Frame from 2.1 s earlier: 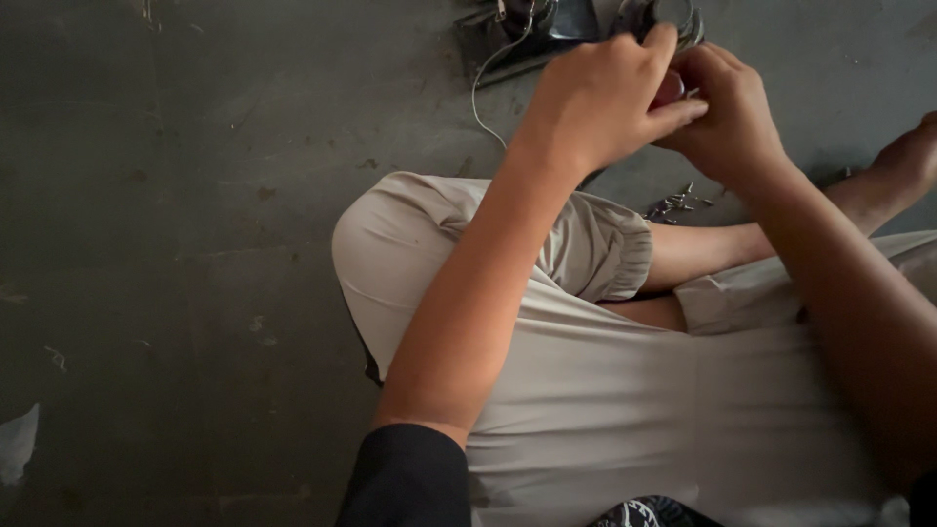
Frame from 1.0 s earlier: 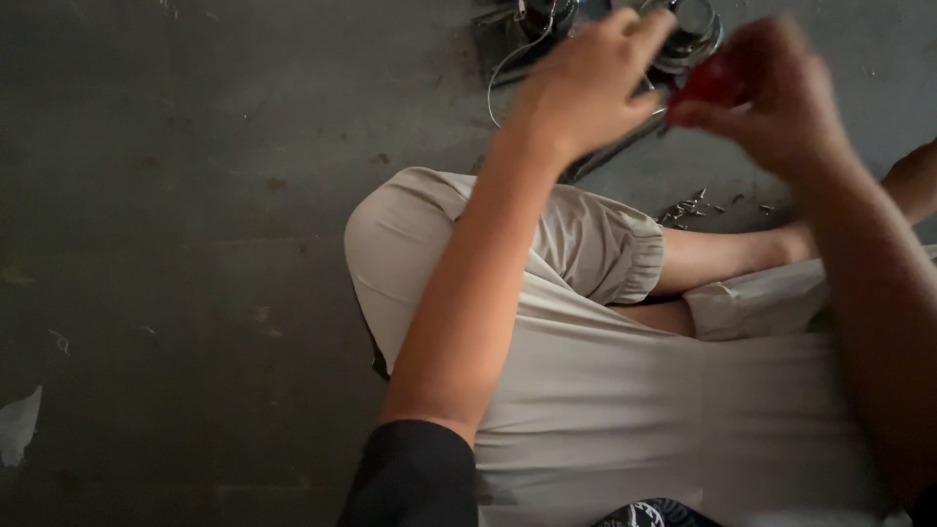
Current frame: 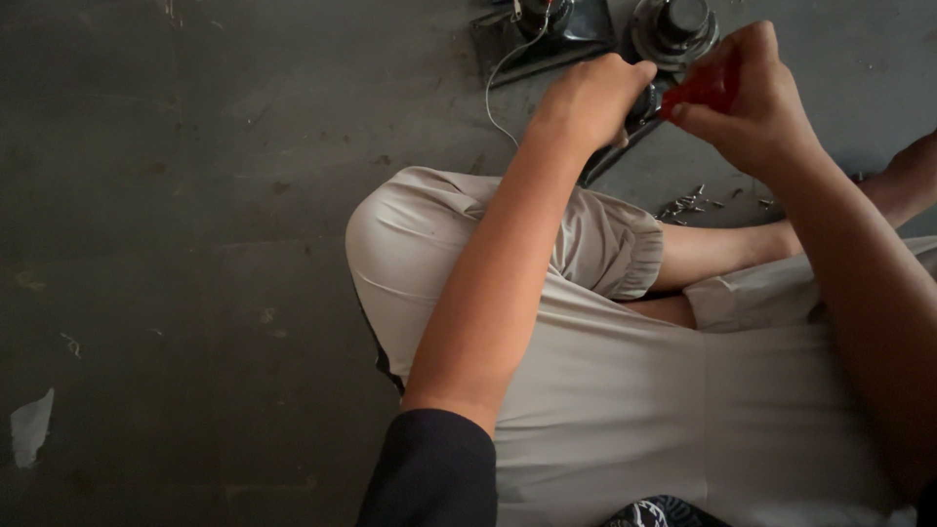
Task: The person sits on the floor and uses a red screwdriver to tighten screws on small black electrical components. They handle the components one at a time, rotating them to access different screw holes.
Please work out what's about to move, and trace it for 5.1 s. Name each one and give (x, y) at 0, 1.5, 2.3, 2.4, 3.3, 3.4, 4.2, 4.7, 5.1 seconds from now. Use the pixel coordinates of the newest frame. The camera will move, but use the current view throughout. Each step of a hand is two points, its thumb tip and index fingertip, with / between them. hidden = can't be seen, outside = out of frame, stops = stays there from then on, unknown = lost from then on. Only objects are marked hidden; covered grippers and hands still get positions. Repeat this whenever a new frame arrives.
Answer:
red screwdriver: (700, 92) (673, 94) (857, 62) (815, 109) (795, 128) stops
black rectangular horn tweeter: (618, 126) (617, 134) (636, 117) (644, 123) (651, 126) (651, 133) stops
left hand: (633, 87)/(636, 86) (619, 135)/(639, 92) (619, 136)/(663, 50) (618, 134)/(681, 34) (651, 125)/(620, 85) (648, 133)/(619, 92) (627, 142)/(624, 88) (625, 115)/(626, 91) (625, 143)/(624, 93)
right hand: (676, 114)/(727, 63) (648, 106)/(699, 73) (853, 30)/(881, 21) (790, 100)/(827, 78) (707, 193)/(702, 180) (705, 186)/(706, 175) (667, 122)/(669, 117) (667, 109)/(670, 114) (666, 117)/(666, 119)

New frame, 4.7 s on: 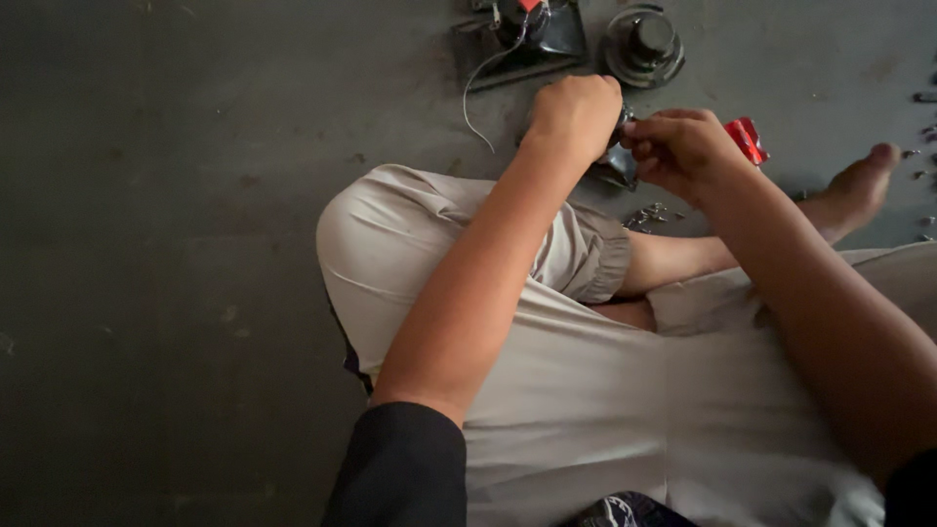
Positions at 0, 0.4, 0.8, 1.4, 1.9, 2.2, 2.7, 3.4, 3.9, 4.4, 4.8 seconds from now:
red screwdriver: (747, 143) (747, 143) (733, 141) (713, 86) (680, 88) (676, 87) (662, 84) (663, 83) (661, 82) (665, 89) (667, 87)
left hand: (595, 128)/(596, 106) (594, 154)/(594, 107) (641, 117)/(602, 103) (632, 68)/(598, 77) (617, 46)/(586, 54) (618, 50)/(587, 53) (671, 62)/(659, 31) (649, 91)/(686, 56) (654, 88)/(683, 65) (655, 98)/(691, 57) (679, 119)/(685, 55)
right hand: (633, 124)/(636, 129) (632, 132)/(632, 134) (706, 156)/(757, 121) (692, 80)/(721, 57) (666, 102)/(704, 70) (655, 105)/(700, 57) (667, 104)/(676, 50) (655, 120)/(667, 62) (652, 120)/(659, 84) (648, 126)/(655, 81) (641, 128)/(655, 84)

